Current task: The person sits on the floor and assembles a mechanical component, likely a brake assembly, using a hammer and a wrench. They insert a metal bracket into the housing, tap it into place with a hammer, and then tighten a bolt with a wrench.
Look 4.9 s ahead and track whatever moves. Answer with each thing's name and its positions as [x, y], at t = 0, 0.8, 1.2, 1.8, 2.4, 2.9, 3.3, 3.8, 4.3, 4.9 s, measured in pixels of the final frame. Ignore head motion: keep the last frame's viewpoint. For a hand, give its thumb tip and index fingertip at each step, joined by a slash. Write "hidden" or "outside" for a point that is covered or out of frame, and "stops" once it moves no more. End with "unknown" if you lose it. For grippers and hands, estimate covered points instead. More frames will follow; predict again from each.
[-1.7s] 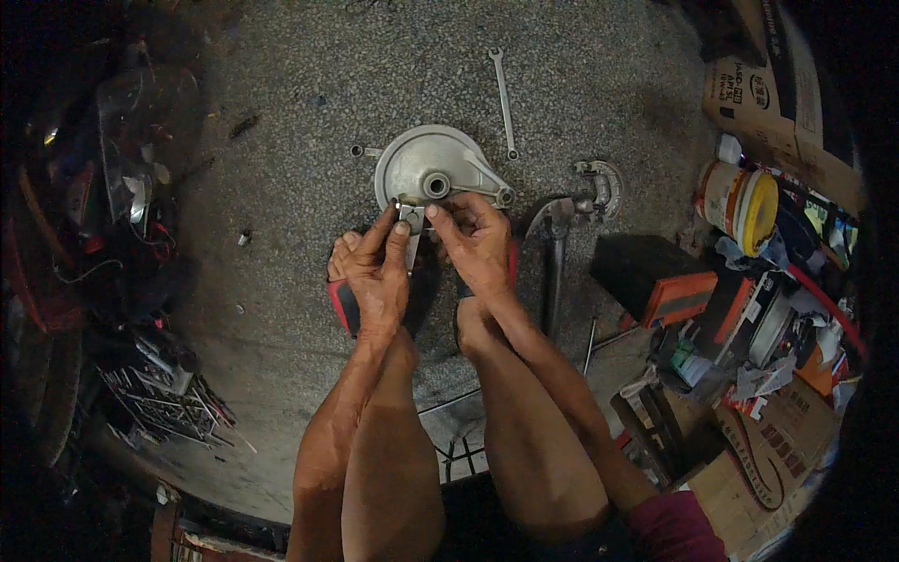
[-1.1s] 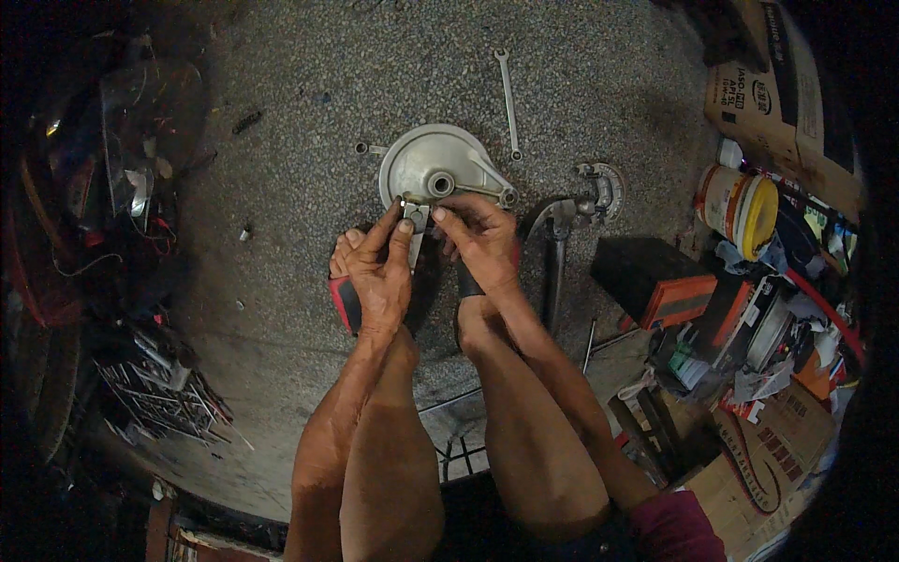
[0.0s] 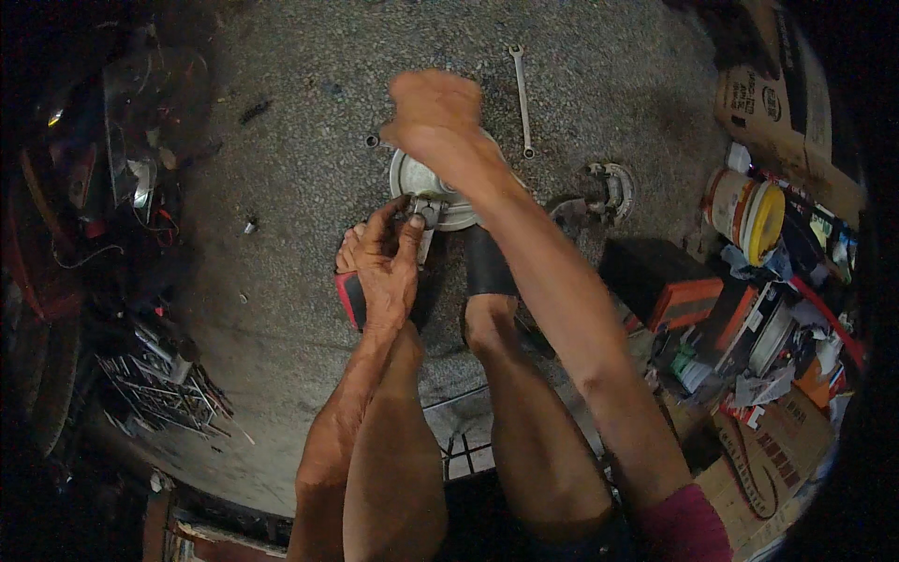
long silver combination wrench: [523, 101] [523, 101] [523, 101] [523, 101] [523, 101] [523, 101] [523, 101] [523, 93] [530, 207] [454, 212]
short silver wrench: [379, 142] [423, 133] [456, 128] [373, 250] [396, 216] [398, 221] [397, 224] [401, 224] stops
left hand: [414, 222]/[402, 206] [414, 224]/[403, 211] [375, 224]/[376, 214] [372, 235]/[365, 213] [391, 229]/[394, 199] [404, 230]/[401, 202] [420, 229]/[401, 200] [418, 230]/[400, 202] [426, 229]/[405, 196] [425, 229]/[403, 198]
right hand: [395, 122]/[405, 108] [386, 122]/[384, 103] [452, 129]/[455, 128] [461, 256]/[466, 242] [467, 257]/[473, 246] [467, 251]/[473, 242] [502, 182]/[509, 173] [509, 111]/[533, 106] [508, 213]/[507, 207] [449, 218]/[452, 197]

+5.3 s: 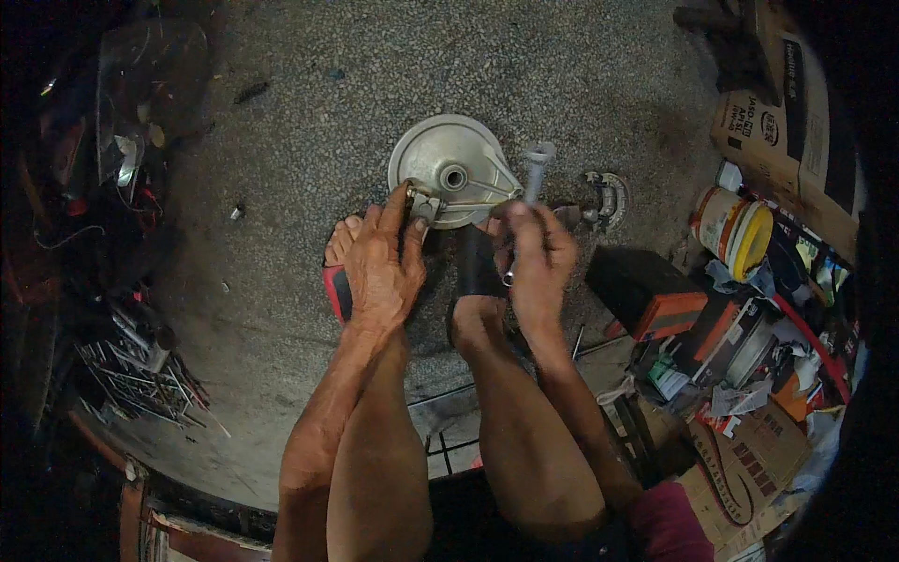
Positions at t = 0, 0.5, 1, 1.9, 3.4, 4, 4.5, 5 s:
long silver combination wrench: [527, 211] [545, 234] [538, 248] [479, 270] [527, 203] [476, 271] [520, 166] [485, 263]
left hand: [420, 226]/[403, 190] [434, 229]/[402, 190] stops
right hand: [514, 207]/[502, 209] [552, 220]/[539, 226] [532, 232]/[515, 232] [463, 277]/[462, 241] [504, 195]/[493, 199] [457, 258]/[452, 246] [504, 154]/[493, 170] [469, 251]/[464, 237]

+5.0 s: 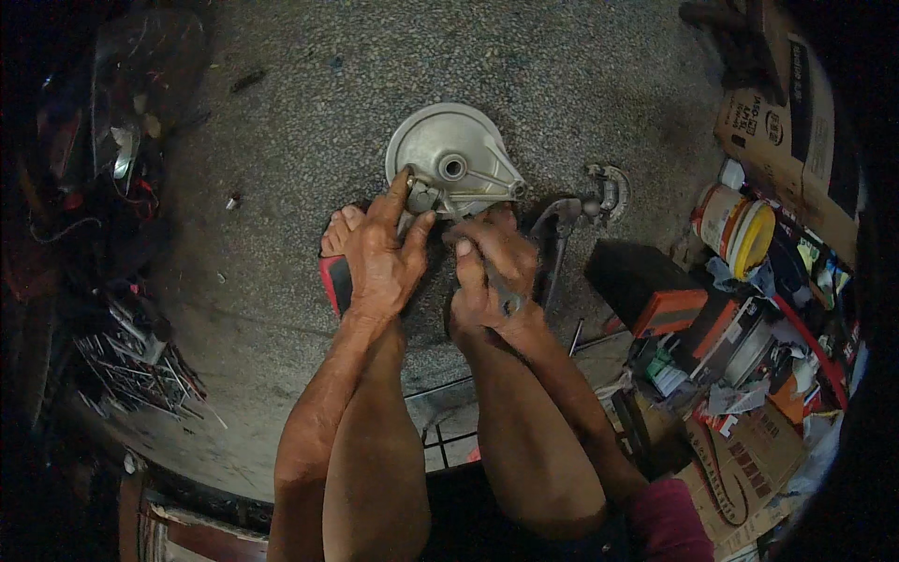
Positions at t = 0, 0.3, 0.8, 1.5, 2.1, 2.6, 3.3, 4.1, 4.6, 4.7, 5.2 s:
long silver combination wrench: [478, 256] [483, 236] [533, 182] [482, 249] [539, 201] [466, 264] [534, 180] [466, 263] [467, 237] [487, 213] [526, 168]
right hand: [463, 243]/[458, 229] [466, 223]/[460, 213] [512, 177]/[499, 183] [459, 231]/[455, 221] [520, 185]/[505, 190] [447, 256]/[447, 240] [516, 169]/[503, 175] [446, 260]/[448, 243] [455, 223]/[448, 211] [468, 200]/[459, 196] [519, 152]/[502, 164]

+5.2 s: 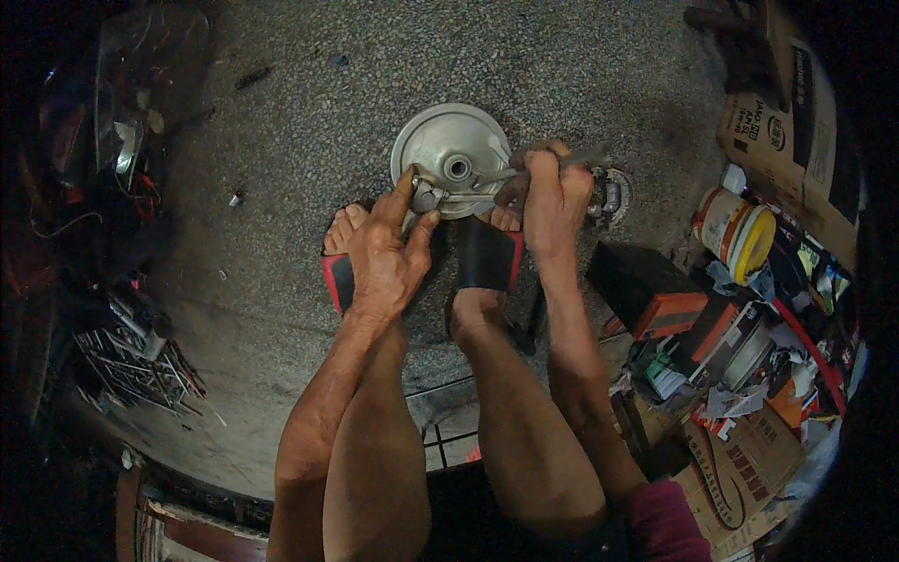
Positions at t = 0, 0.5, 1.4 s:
long silver combination wrench: [531, 170] [474, 262] [514, 216]
right hand: [524, 154]/[507, 165] [459, 245]/[453, 232] [496, 202]/[486, 198]

